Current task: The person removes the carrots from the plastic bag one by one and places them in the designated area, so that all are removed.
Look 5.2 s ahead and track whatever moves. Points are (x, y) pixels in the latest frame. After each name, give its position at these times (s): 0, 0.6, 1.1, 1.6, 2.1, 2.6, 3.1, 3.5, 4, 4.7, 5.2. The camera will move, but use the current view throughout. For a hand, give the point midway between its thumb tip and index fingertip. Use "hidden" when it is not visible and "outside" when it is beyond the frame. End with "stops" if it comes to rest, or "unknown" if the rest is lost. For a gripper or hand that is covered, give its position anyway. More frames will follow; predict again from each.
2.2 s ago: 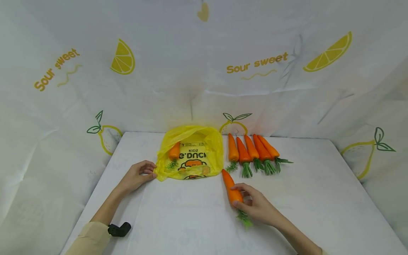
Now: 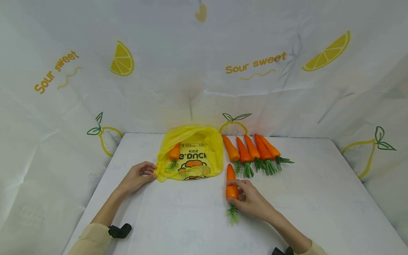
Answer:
orange toy carrot with green leaves: (175, 153) (175, 153) (175, 153) (175, 153) (175, 153) (175, 153) (175, 153) (175, 153) (174, 153) (186, 149) (189, 147)
right hand: (232, 194) (236, 188) (232, 174) (219, 166) (203, 162) (192, 159) (181, 158) (176, 159) (175, 159) (189, 156) (193, 154)

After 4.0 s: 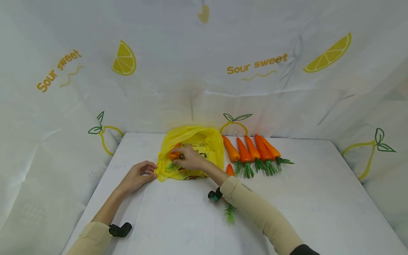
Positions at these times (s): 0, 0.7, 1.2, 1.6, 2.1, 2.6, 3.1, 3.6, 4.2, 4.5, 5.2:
orange toy carrot with green leaves: (175, 152) (187, 149) (190, 147) (190, 148) (194, 152) (202, 154) (220, 150) (241, 156) (257, 175) (263, 184) (264, 196)
right hand: (175, 158) (189, 156) (193, 154) (195, 153) (200, 154) (209, 156) (229, 154) (251, 159) (265, 178) (270, 188) (272, 200)

